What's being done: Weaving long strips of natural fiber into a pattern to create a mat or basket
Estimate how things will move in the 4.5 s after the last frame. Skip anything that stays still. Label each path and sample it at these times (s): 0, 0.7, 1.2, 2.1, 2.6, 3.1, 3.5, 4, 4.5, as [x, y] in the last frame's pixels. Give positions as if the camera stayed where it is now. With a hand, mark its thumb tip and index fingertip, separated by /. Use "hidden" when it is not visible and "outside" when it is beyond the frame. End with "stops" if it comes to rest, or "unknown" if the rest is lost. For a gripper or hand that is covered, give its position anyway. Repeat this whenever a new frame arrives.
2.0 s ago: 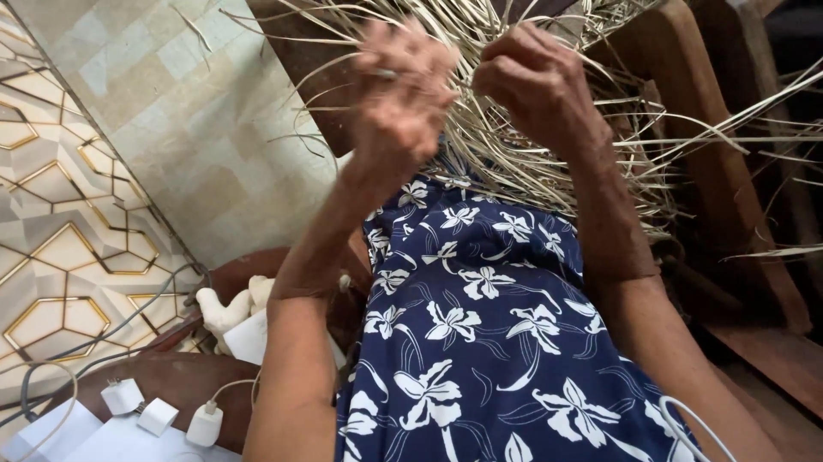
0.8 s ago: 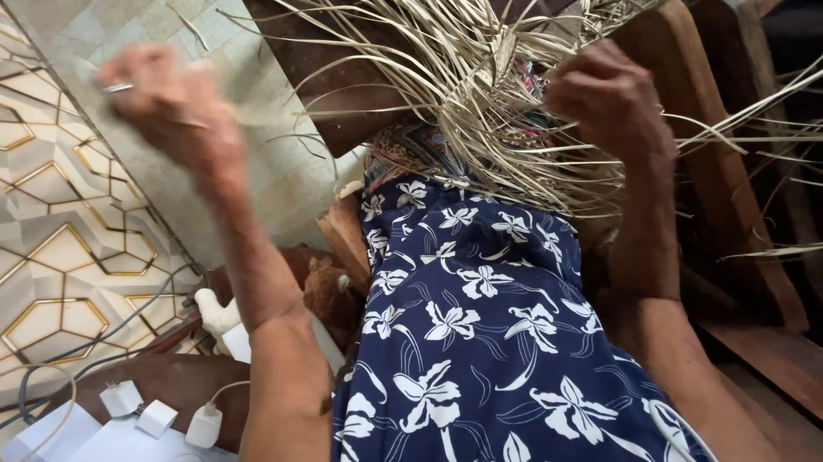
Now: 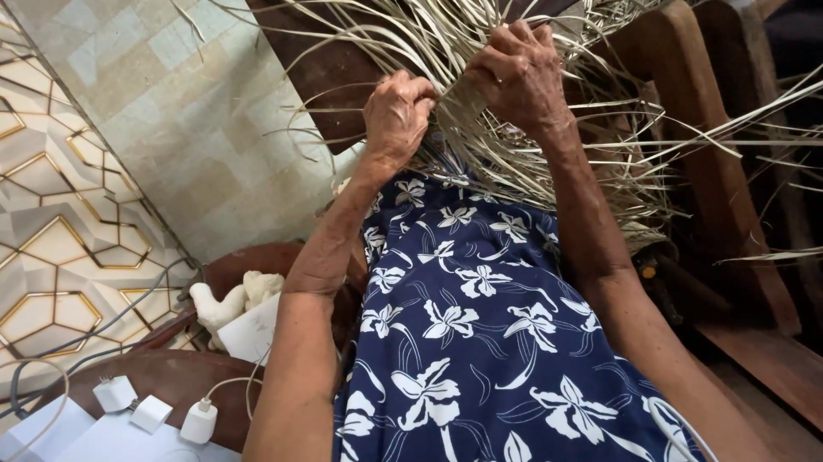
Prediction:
left hand: [435, 101]/[433, 100] [438, 96]/[435, 108] [444, 93]/[441, 108] [440, 98]/[441, 113] [439, 96]/[440, 108] [441, 98]/[438, 111] [441, 98]/[439, 108] [453, 100]/[453, 109] [450, 100]/[449, 110]
right hand: [467, 70]/[477, 66] [466, 67]/[478, 65] [585, 56]/[584, 58] [457, 113]/[454, 105] [646, 26]/[635, 37] [532, 59]/[510, 51] [455, 105]/[452, 95] [444, 103]/[448, 98] [449, 112]/[452, 102]

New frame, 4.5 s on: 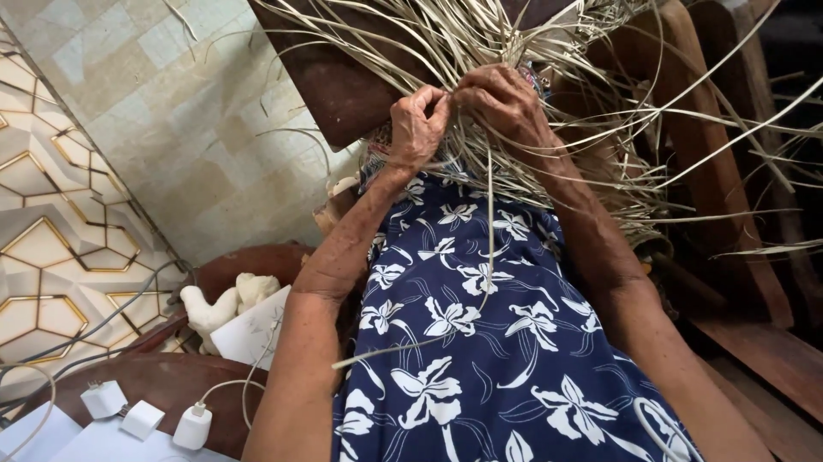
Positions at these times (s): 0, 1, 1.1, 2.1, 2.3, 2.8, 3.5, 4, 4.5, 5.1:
left hand: [453, 96]/[452, 105] [438, 114]/[459, 101] [439, 108]/[460, 97] [470, 114]/[470, 99] [464, 104]/[459, 103] [455, 101]/[460, 103] [459, 98]/[459, 107] [460, 97]/[457, 110] [467, 98]/[461, 114] [461, 97]/[462, 94]
right hand: [453, 107]/[457, 96] [454, 95]/[461, 86] [456, 97]/[463, 89] [464, 93]/[469, 93] [458, 100]/[460, 90] [463, 109]/[468, 104] [467, 82]/[459, 79] [477, 106]/[473, 103] [472, 75]/[466, 76] [477, 100]/[473, 98]

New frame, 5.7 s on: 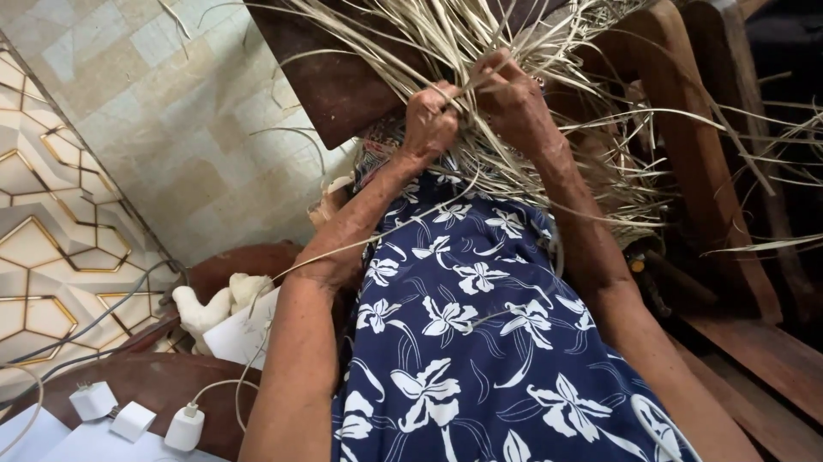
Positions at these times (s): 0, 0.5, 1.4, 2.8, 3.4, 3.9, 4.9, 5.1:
partly woven fiber piece with long loose ends: [473, 100] [477, 98] [486, 88] [476, 89] [493, 79] [491, 88] stops
single long fiber strip: hidden hidden hidden hidden hidden hidden [794, 260] [815, 261]
left hand: [446, 108]/[464, 89] [468, 102]/[464, 110] [461, 77]/[457, 95] unknown
right hand: [481, 87]/[471, 89] [477, 83]/[472, 80] [755, 54]/[718, 39] [485, 134]/[488, 103] [514, 163]/[516, 109] [804, 211]/[818, 233] [794, 263]/[784, 266] outside

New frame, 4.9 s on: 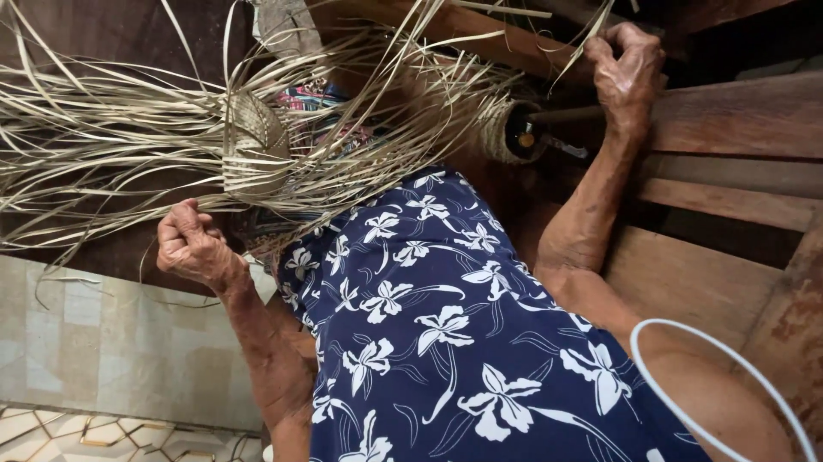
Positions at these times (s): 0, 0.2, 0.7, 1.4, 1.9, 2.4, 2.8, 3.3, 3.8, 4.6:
single long fiber strip: [592, 36] [579, 41] [353, 171] [271, 210] [232, 195] [144, 207] [125, 168] [181, 91] [155, 127] [125, 171]
left hand: [179, 206]/[200, 206] [186, 198]/[201, 192] [351, 194]/[359, 189] [268, 234]/[271, 236] [216, 268]/[234, 267] outside outside [13, 230]/[26, 209] outside [117, 222]/[125, 221]
right hand: [593, 40]/[591, 47] [596, 22]/[597, 41] [346, 169]/[365, 173] [282, 190]/[291, 188] [238, 88]/[271, 110] outside outside/[238, 12] [38, 50]/[50, 62] [186, 3]/outside [157, 98]/[127, 87]

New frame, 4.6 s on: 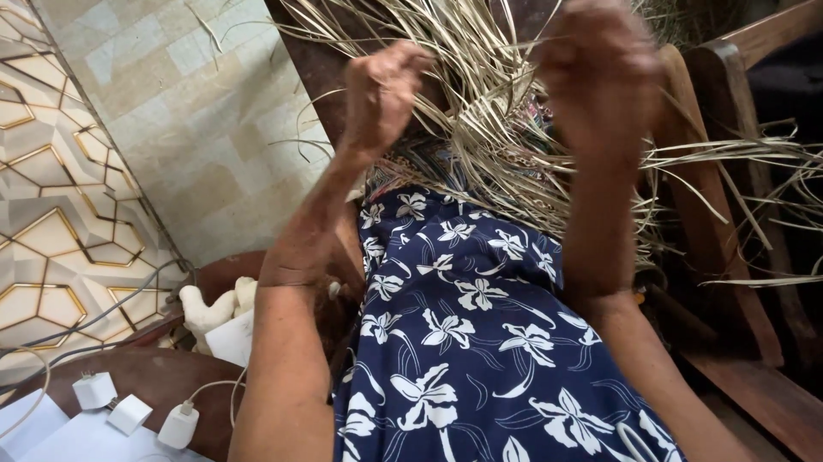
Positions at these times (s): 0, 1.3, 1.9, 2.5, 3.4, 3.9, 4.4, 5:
single long fiber strip: [482, 54] hidden [639, 106] [488, 98] [476, 105] hidden hidden hidden
left hand: [408, 67]/[419, 74] [181, 11]/[180, 3] [482, 78]/[463, 21] [469, 99]/[463, 108] [452, 111]/[459, 112] [460, 112]/[459, 120] stops
right hand: [581, 48]/[590, 26] [639, 66]/[711, 63] [711, 58]/[786, 39] [505, 82]/[515, 86] [490, 89]/[502, 92] [489, 91]/[500, 92] [494, 92]/[504, 95] [500, 121]/[503, 117]

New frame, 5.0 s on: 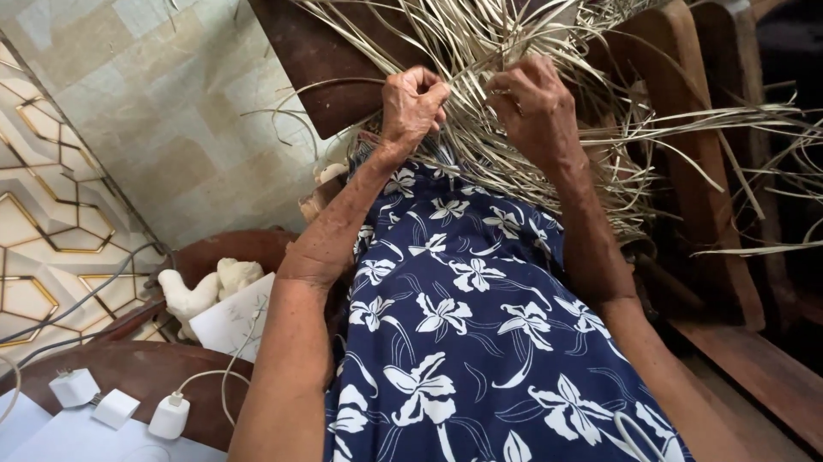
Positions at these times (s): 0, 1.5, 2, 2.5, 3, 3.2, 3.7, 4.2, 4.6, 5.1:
left hand: [445, 83]/[445, 91] [442, 85]/[446, 92] [446, 85]/[446, 93] [455, 85]/[444, 101] [447, 90]/[454, 95] [452, 84]/[452, 94] [457, 88]/[458, 95] [454, 87]/[457, 94] [460, 89]/[460, 86] [464, 84]/[462, 89]
right hand: [491, 91]/[494, 86] [577, 51]/[610, 83] [485, 94]/[478, 75] [451, 81]/[448, 73] [453, 94]/[456, 96] [460, 94]/[461, 95] [453, 74]/[457, 61] [470, 98]/[469, 92] [458, 75]/[465, 63] [469, 88]/[471, 80]

